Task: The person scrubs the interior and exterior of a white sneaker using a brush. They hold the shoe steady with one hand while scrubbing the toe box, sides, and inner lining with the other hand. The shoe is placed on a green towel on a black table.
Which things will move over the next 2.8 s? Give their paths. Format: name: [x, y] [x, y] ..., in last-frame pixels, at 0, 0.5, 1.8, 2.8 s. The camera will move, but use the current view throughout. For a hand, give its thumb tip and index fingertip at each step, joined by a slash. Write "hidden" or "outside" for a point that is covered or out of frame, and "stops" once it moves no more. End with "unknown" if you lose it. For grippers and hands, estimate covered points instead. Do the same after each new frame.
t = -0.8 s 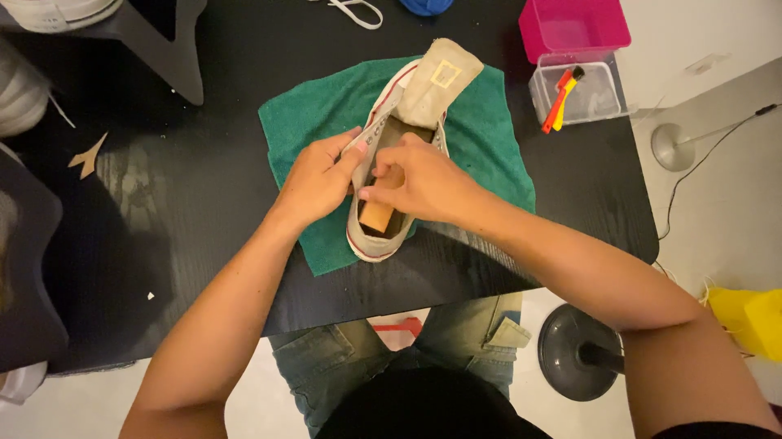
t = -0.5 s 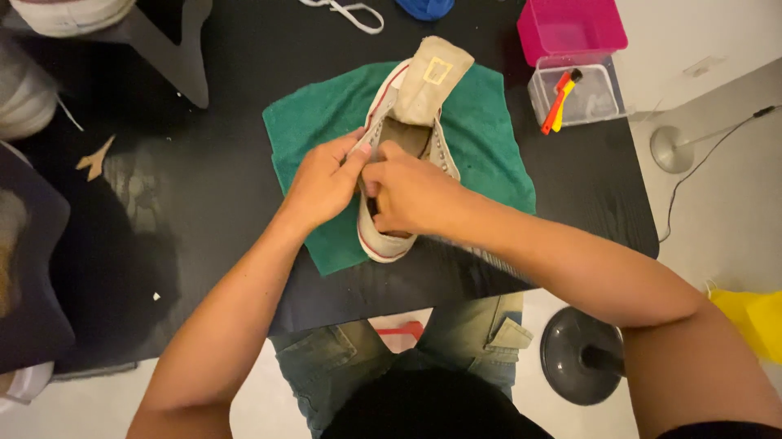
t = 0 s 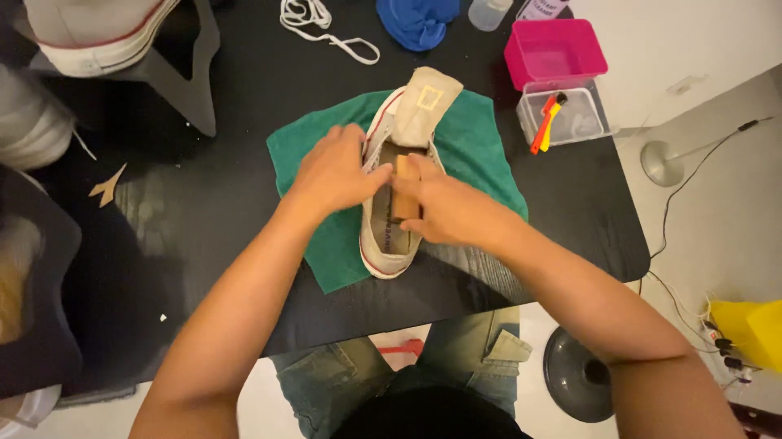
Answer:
wooden scrub brush: [406, 189] [400, 175] hidden [384, 177]
left hand: [389, 175]/[363, 149] [408, 116]/[421, 79] [383, 130]/[386, 120] [340, 120]/[374, 94]
right hand: [404, 232]/[391, 182] [394, 221]/[385, 202] [385, 180]/[372, 163] [382, 169]/[378, 152]

